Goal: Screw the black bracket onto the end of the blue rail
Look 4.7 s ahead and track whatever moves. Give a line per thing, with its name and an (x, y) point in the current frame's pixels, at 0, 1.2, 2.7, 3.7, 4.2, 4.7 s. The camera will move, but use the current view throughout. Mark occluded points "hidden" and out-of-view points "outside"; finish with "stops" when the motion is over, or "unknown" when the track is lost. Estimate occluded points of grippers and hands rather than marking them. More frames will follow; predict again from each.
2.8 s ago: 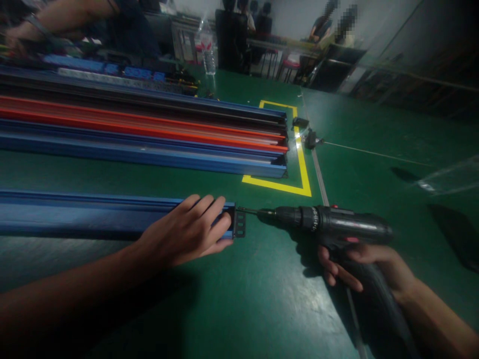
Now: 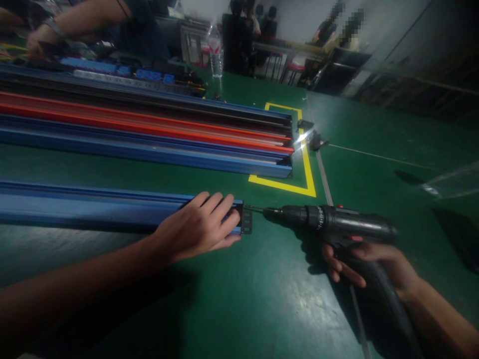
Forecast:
long blue rail: (121, 209) (125, 209) (133, 211) (129, 211) stops

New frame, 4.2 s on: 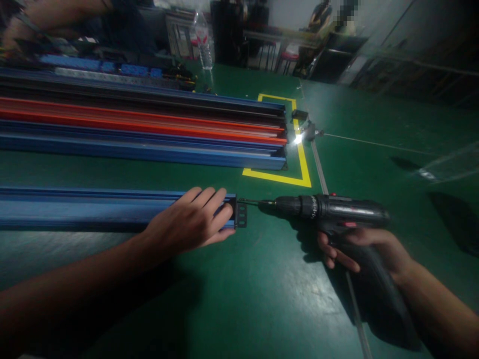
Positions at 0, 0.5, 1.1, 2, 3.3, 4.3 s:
long blue rail: (117, 210) (116, 211) (118, 211) (117, 211) (111, 210) (131, 209)

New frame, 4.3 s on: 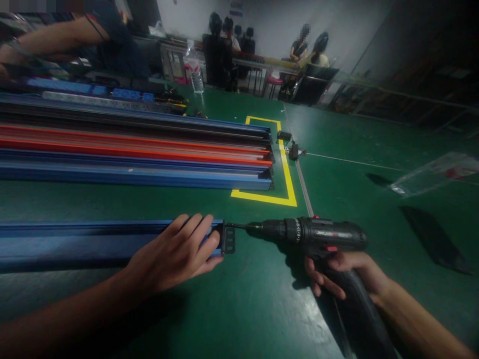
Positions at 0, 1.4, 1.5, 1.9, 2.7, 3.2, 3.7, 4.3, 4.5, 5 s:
long blue rail: (112, 244) (116, 241) (115, 242) (115, 242) (105, 242) (101, 242) (89, 244) (84, 245) (88, 244) (93, 244)

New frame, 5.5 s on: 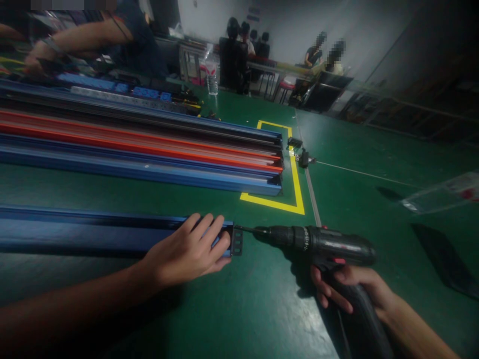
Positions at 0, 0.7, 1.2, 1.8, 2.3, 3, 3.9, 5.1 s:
long blue rail: (116, 234) (105, 235) (91, 237) (101, 236) stops

